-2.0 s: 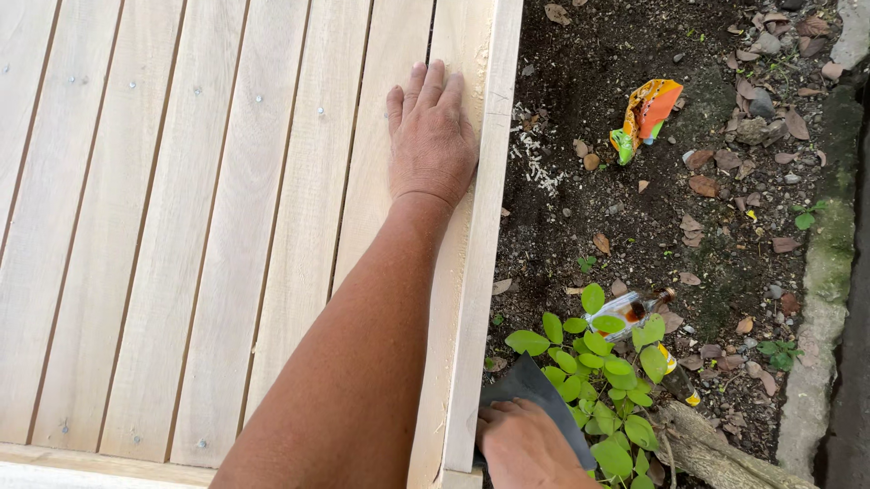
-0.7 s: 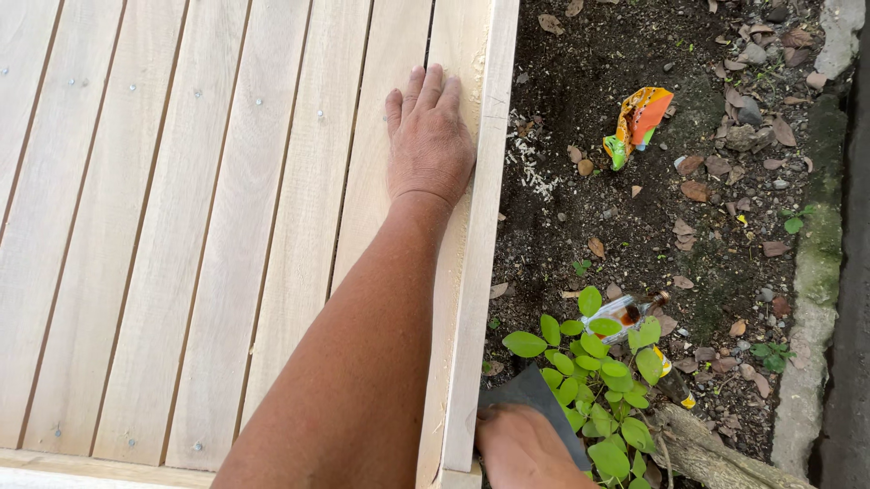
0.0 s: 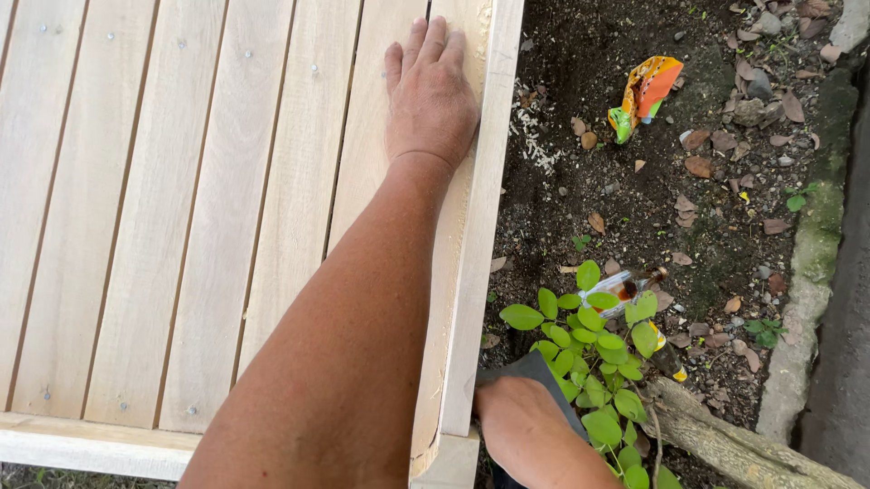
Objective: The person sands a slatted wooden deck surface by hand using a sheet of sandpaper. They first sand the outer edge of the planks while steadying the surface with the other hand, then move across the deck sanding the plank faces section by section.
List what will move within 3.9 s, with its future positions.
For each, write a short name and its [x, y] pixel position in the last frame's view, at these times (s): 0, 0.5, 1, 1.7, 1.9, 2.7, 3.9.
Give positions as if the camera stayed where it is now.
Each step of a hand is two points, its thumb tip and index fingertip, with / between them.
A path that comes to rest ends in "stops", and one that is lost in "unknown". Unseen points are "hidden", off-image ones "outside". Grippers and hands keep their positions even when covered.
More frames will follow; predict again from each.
dark gray sandpaper sheet: [527, 394] [527, 401] [514, 375] [509, 418] [507, 433] hidden hidden
left hand: [453, 67]/[454, 21] [454, 102]/[445, 48] [450, 101]/[447, 55] [450, 102]/[447, 57] [450, 100]/[447, 55] [447, 103]/[444, 59] [525, 181]/[524, 175]
right hand: [487, 423]/[487, 423] [488, 419]/[484, 420] [468, 391]/[464, 390] [503, 431]/[474, 409] [508, 462]/[456, 406] [457, 366]/[441, 369] [443, 368]/[430, 356]

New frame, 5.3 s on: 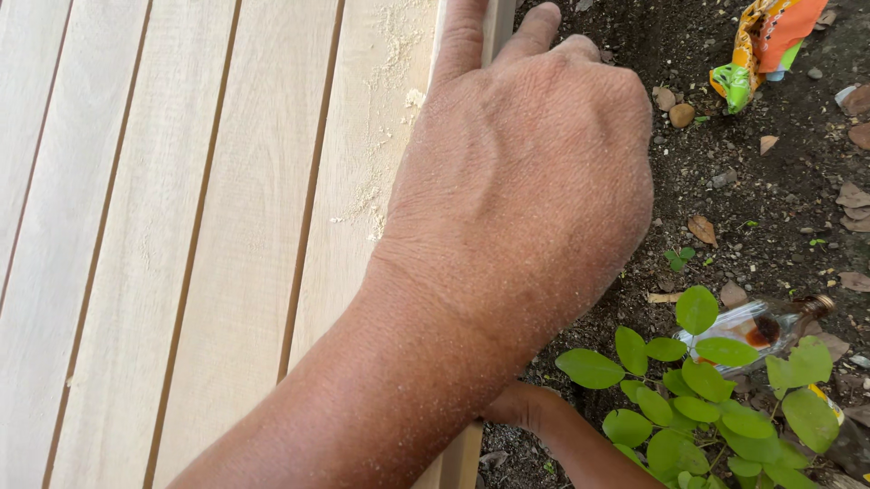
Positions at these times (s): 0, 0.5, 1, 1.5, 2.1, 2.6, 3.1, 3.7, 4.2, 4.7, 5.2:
dark gray sandpaper sheet: hidden hidden hidden hidden hidden hidden hidden hidden hidden [486, 180] [504, 107]
left hand: [597, 128]/[587, 158] [592, 130]/[583, 154] [588, 143]/[576, 157] [593, 136]/[583, 153] [625, 110]/[634, 89] [612, 115]/[618, 102] [615, 126]/[615, 156] [599, 107]/[573, 54] outside outside outside
right hand: [432, 405]/[422, 399] [436, 422]/[424, 403] [436, 424]/[423, 413] [435, 401]/[430, 386] [447, 393]/[448, 371] [456, 406]/[459, 379] [462, 385]/[458, 376] [529, 422]/[531, 395] [557, 354]/[572, 324] [434, 155]/[536, 95] [397, 173]/[410, 106]

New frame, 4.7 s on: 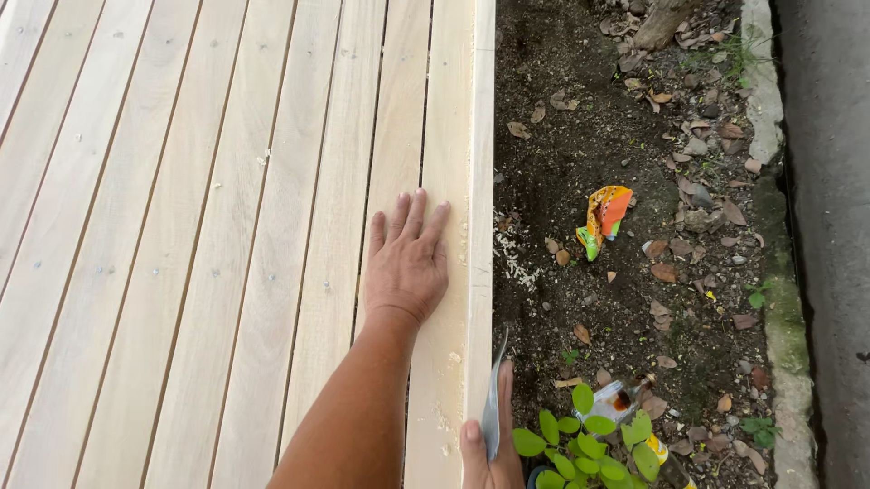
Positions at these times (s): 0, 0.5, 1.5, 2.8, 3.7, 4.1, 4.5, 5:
dark gray sandpaper sheet: [493, 401] [490, 347] outside outside outside outside outside outside
left hand: [437, 241]/[438, 205] [412, 181]/[399, 145] outside outside outside outside outside outside
right hand: [475, 397]/[506, 350] [440, 380]/[443, 343] outside outside outside outside outside outside

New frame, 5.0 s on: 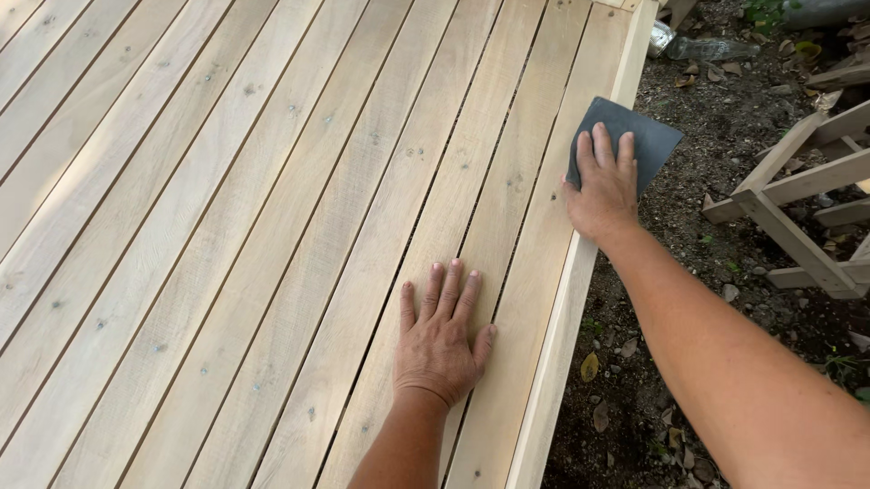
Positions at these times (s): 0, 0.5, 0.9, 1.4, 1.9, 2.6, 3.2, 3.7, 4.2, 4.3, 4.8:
dark gray sandpaper sheet: [621, 147] [509, 352] [348, 284] [336, 336] [335, 444] [367, 401] [358, 335] [379, 320] [348, 316] [344, 257] [355, 222]
left hand: [489, 326]/[474, 270] [472, 333]/[456, 291] [348, 325]/[349, 257] [387, 368]/[385, 312] [389, 479]/[390, 411] [414, 439]/[426, 384] [402, 369]/[410, 321] [419, 353]/[434, 309] [396, 339]/[400, 289] [393, 273]/[392, 232] [402, 236]/[402, 202]
right hand: [551, 171]/[578, 115] [543, 358]/[521, 327] [483, 335]/[515, 294] [456, 332]/[489, 287] [459, 333]/[489, 288] [468, 332]/[486, 290] [466, 332]/[483, 289] [476, 334]/[485, 290] [468, 332]/[488, 286] [457, 332]/[488, 284] [477, 206]/[487, 159]

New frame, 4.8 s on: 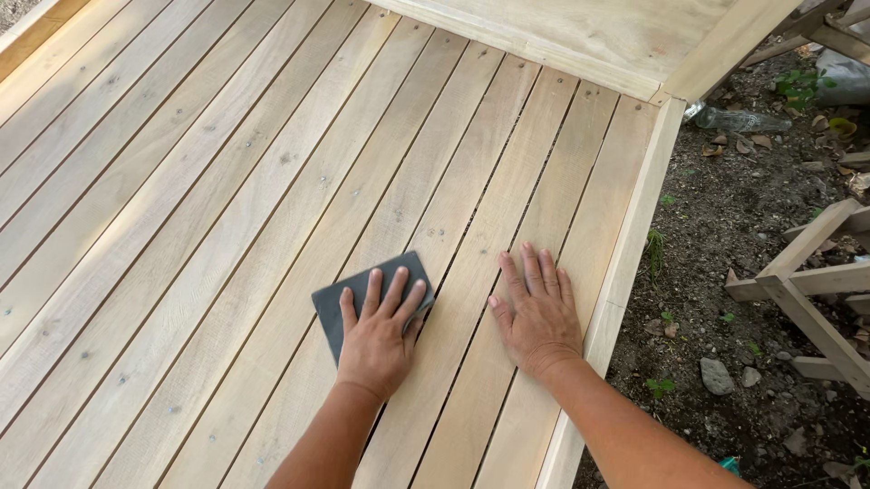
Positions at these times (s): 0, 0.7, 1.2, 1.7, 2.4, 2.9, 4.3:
dark gray sandpaper sheet: [371, 303] [371, 222] [405, 173] [422, 152] [471, 156] [456, 154] [545, 111]
left hand: [415, 321]/[418, 285] [429, 217]/[417, 187] [456, 175]/[449, 148] [474, 158]/[469, 130] [506, 171]/[514, 144] [493, 163]/[491, 136] [583, 118]/[582, 86]
right hand: [491, 297]/[504, 250] [507, 216]/[518, 177] [515, 192]/[527, 156] [524, 190]/[539, 155] [525, 189]/[540, 154] [536, 196]/[537, 157] [620, 81]/[611, 58]

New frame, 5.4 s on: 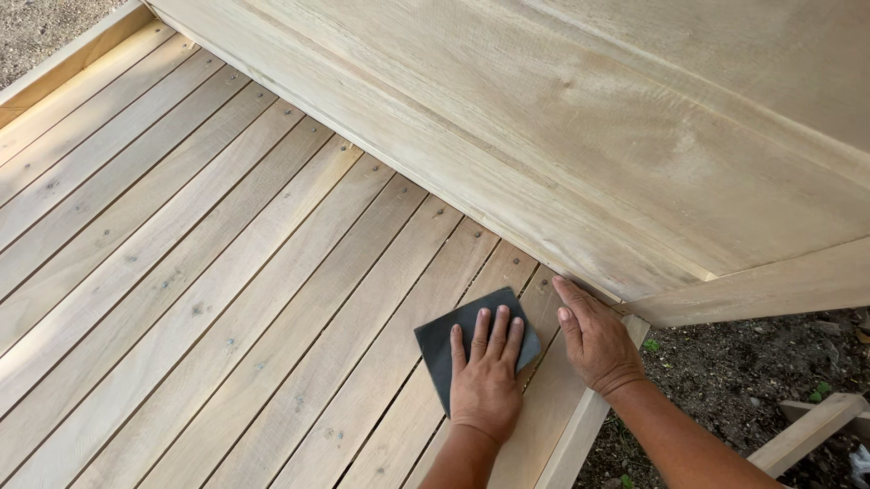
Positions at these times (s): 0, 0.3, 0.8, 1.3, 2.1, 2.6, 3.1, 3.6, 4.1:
dark gray sandpaper sheet: [476, 346] [281, 365] [210, 473] outside outside outside outside outside [165, 457]
left hand: [508, 358]/[508, 312] [344, 330]/[321, 300] [277, 419]/[247, 395] outside outside outside outside [186, 485]/[174, 443] [215, 446]/[198, 405]
right hand: [560, 305]/[557, 276] [557, 307]/[554, 280] [459, 359]/[463, 322] [388, 409]/[384, 365] [278, 476]/[283, 424] [264, 475]/[282, 419] [238, 462]/[248, 404] [245, 452]/[264, 398] [252, 449]/[263, 403]

